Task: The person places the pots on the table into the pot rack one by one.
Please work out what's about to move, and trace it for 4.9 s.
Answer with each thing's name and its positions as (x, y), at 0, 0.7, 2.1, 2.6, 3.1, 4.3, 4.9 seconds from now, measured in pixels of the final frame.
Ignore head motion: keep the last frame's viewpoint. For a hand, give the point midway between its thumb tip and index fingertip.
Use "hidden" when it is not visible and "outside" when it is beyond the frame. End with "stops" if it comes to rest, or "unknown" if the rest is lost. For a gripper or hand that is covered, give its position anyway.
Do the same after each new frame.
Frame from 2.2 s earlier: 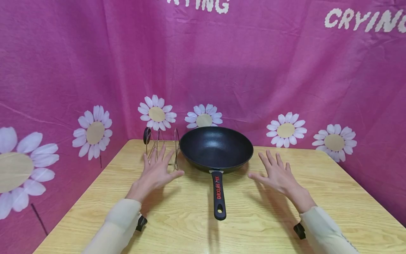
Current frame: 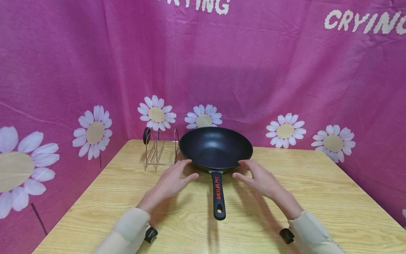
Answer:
left hand: (197, 165) (206, 170) (218, 181) (220, 185) (226, 189) (227, 194) (227, 201)
right hand: (237, 167) (227, 170) (222, 176) (221, 178) (218, 180) (214, 183) (214, 186)

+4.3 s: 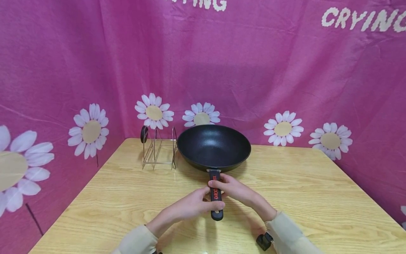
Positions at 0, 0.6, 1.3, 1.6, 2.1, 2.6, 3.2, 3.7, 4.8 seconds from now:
black wok with red-lettered handle: (214, 149) (214, 148) (213, 140) (214, 134) (215, 121) (213, 117) (207, 107) (200, 107) (189, 105)
left hand: (226, 193) (226, 200) (224, 196) (224, 191) (224, 187) (223, 186) (220, 189) (214, 188) (203, 197)
right hand: (212, 181) (212, 185) (209, 177) (208, 174) (209, 168) (207, 168) (205, 166) (199, 165) (190, 168)

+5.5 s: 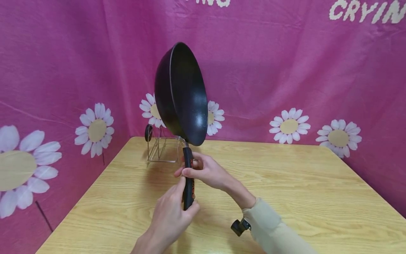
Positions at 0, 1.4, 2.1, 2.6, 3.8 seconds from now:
black wok with red-lettered handle: (181, 99) (156, 93) (156, 100) (162, 109) (182, 125)
left hand: (197, 193) (171, 185) (168, 186) (170, 187) (183, 191)
right hand: (184, 166) (162, 163) (157, 164) (161, 168) (177, 173)

